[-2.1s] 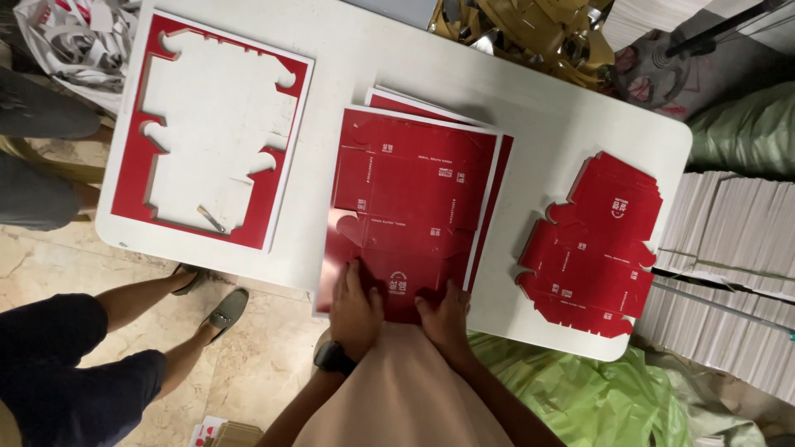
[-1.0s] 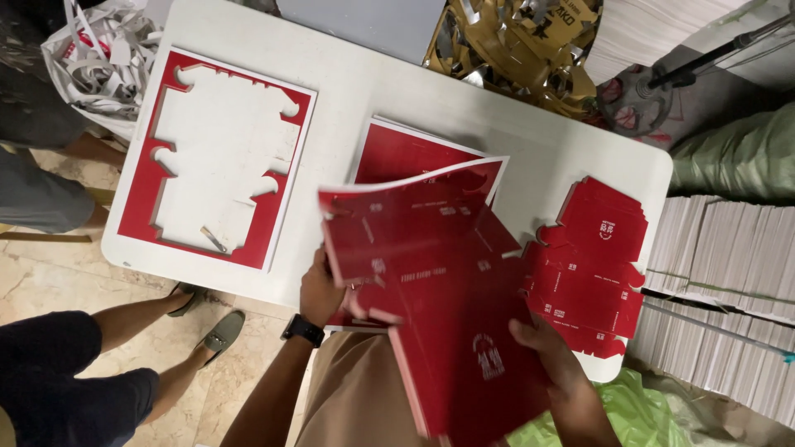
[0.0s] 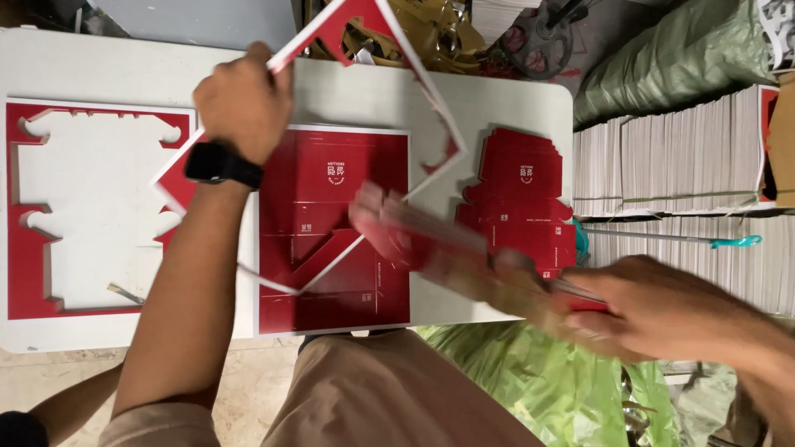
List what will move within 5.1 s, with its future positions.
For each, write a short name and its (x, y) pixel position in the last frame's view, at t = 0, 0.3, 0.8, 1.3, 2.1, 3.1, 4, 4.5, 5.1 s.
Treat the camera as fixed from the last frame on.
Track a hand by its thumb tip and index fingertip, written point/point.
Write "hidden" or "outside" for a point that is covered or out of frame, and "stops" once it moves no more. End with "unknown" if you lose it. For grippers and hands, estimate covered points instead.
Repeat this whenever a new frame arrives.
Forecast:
red die-cut box blanks bundle: (478, 261) (604, 309) (509, 221) (513, 215) stops
red cardboard offcut frames bundle: (311, 143) (289, 211) (285, 244) (301, 238) (53, 197) (107, 197) (106, 211) stops
left hand: (288, 72)/(267, 81) (239, 179)/(229, 184) (210, 255)/(199, 236) (210, 257)/(204, 235) outside (32, 216)/(40, 208) (269, 316)/(255, 295) (266, 299)/(256, 303) (279, 295)/(257, 288)
right hand: (576, 324)/(569, 311) (668, 267)/(651, 272) (491, 155)/(475, 142) (359, 234)/(354, 211) (177, 227)/(175, 222) (171, 217)/(174, 205) (387, 260)/(409, 241) (377, 286)/(393, 265) (377, 288)/(394, 265)

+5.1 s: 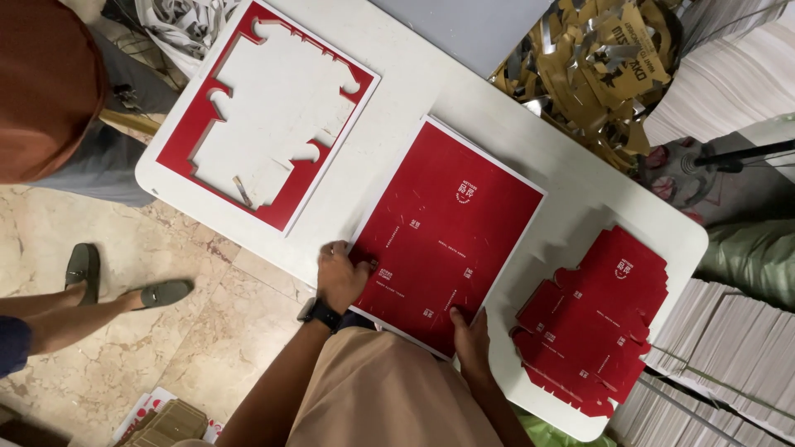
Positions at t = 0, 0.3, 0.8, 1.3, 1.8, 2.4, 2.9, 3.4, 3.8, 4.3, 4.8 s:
red die-cut box blanks bundle: (442, 238) (440, 238) (456, 278) (466, 255) (444, 235) (422, 240) (432, 233) (432, 244) stops
red cardboard offcut frames bundle: (442, 238) (440, 238) (456, 278) (466, 255) (444, 235) (422, 240) (432, 233) (432, 244) stops
left hand: (365, 265)/(348, 248) (381, 248)/(361, 239) (346, 309)/(370, 299) (331, 281)/(286, 234) (345, 289)/(334, 297) (363, 298)/(351, 306) (380, 343)/(373, 340) (377, 314)/(353, 334) (402, 336)/(463, 304) (411, 331)/(470, 306) (413, 328)/(466, 304)
right hand: (454, 310)/(474, 298) (459, 305)/(472, 297) (569, 281)/(612, 243) (542, 258)/(578, 226) (525, 185)/(541, 160) (364, 317)/(380, 314) (364, 310)/(377, 311) (445, 325)/(440, 359) (438, 352)/(404, 356) (432, 361)/(406, 355) (427, 347)/(410, 372)

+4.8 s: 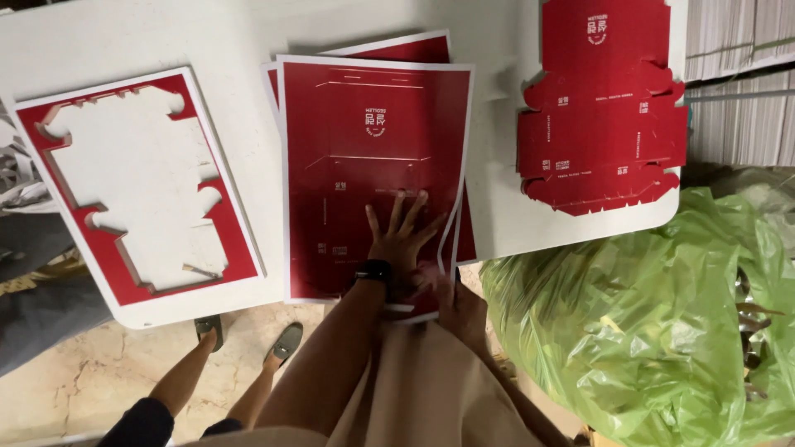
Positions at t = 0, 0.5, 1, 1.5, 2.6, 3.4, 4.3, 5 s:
red die-cut box blanks bundle: (371, 180) (371, 183) (373, 189) (380, 184) (367, 189) (381, 192) (278, 324) (378, 186)
red cardboard offcut frames bundle: (371, 180) (371, 183) (373, 189) (380, 184) (367, 189) (381, 192) (291, 320) (378, 186)
left hand: (419, 265)/(447, 208) (298, 237)/(270, 225) (312, 245)/(305, 253) (320, 255)/(313, 255) (313, 278)/(304, 284) (317, 269)/(307, 269) (365, 304)/(335, 260) (350, 260)/(345, 258)
right hand: (441, 272)/(446, 300) (456, 275)/(454, 289) (311, 274)/(336, 281) (320, 260)/(333, 268) (306, 295)/(339, 294) (333, 263)/(353, 266) (367, 372)/(334, 332) (369, 261)/(390, 267)

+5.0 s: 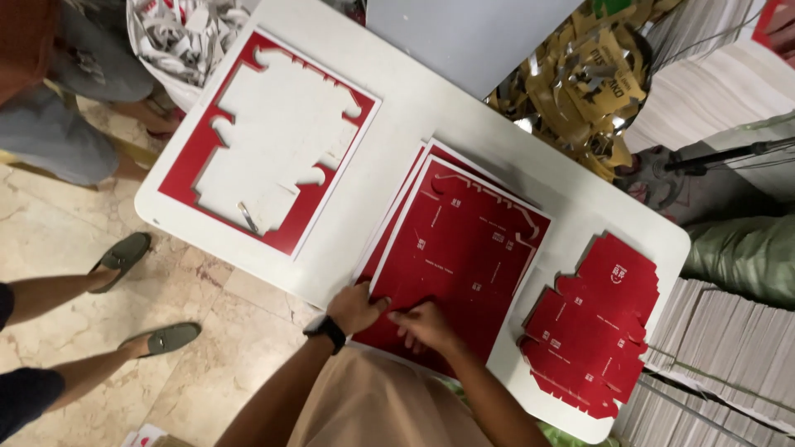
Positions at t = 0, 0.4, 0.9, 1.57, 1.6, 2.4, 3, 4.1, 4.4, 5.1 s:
red die-cut box blanks bundle: (447, 267) (453, 273) (462, 268) (428, 264) (425, 263) (432, 265) (439, 267) stops
red cardboard offcut frames bundle: (447, 267) (453, 273) (462, 268) (428, 264) (425, 263) (432, 265) (439, 267) stops
left hand: (391, 301)/(376, 298) (388, 306)/(376, 308) (405, 325)/(381, 300) (408, 352)/(460, 302) (409, 356)/(460, 304) (429, 326)/(484, 279) (436, 343)/(478, 277) (459, 291)/(492, 247) (465, 303)/(493, 248) (470, 307)/(489, 248)
right hand: (396, 314)/(403, 331) (390, 319)/(402, 332) (400, 317)/(402, 331) (451, 361)/(422, 356) (437, 371)/(428, 359) (461, 339)/(439, 337) (487, 324)/(463, 336) (460, 323)/(447, 328) (468, 314)/(448, 319) (474, 313)/(471, 324)

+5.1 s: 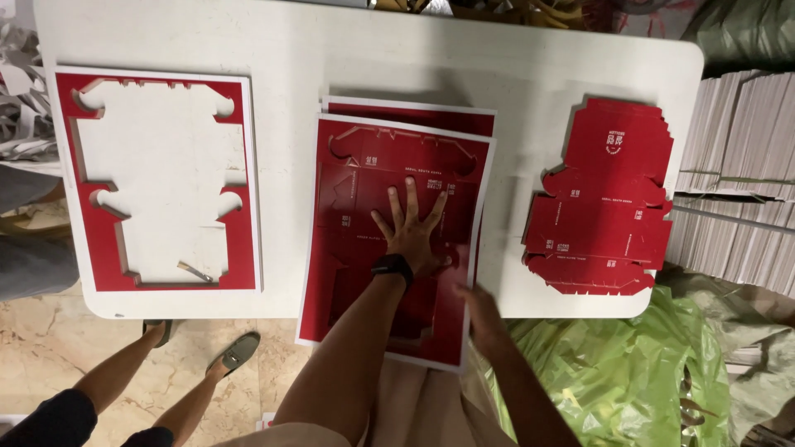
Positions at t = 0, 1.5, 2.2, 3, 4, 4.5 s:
left hand: (448, 262)/(443, 192) (327, 235)/(309, 217) (330, 248)/(323, 241) (336, 239)/(328, 247) (347, 255)/(337, 244) (339, 259)/(306, 212)
right hand: (449, 274)/(458, 275) (455, 251)/(468, 261) (329, 229)/(346, 248) (333, 255)/(347, 271) (353, 255)/(357, 272) (400, 273)/(412, 258)

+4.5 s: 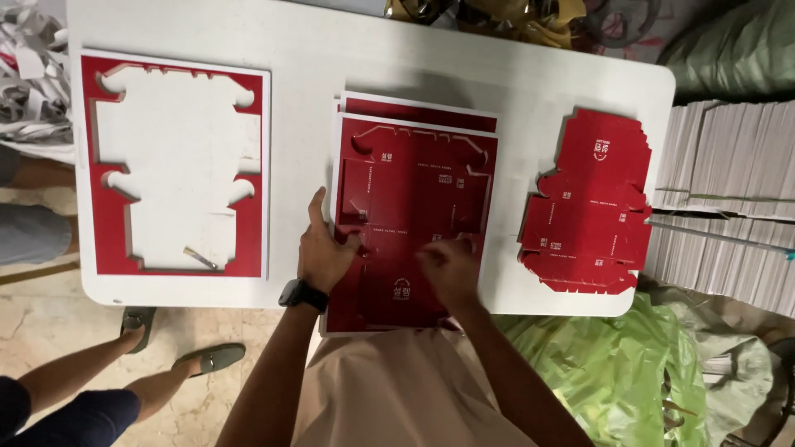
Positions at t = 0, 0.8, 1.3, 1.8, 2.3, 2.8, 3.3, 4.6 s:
red cardboard offcut frames bundle: (407, 227) (420, 235) (456, 202) (372, 207) (144, 168) (156, 163) (167, 161) (177, 181)
left hand: (357, 238)/(328, 193) (364, 263)/(345, 226) (387, 239)/(363, 171) (318, 234)/(297, 185) (105, 223)/(76, 183) (128, 211)/(101, 165) (134, 202)/(117, 164) (377, 269)/(372, 264)
right hand: (412, 257)/(423, 245) (457, 266)/(476, 227) (512, 255)/(543, 189) (424, 237)/(460, 188) (235, 214)/(258, 168) (221, 208)/(250, 166) (233, 212)/(254, 169) (437, 269)/(426, 278)

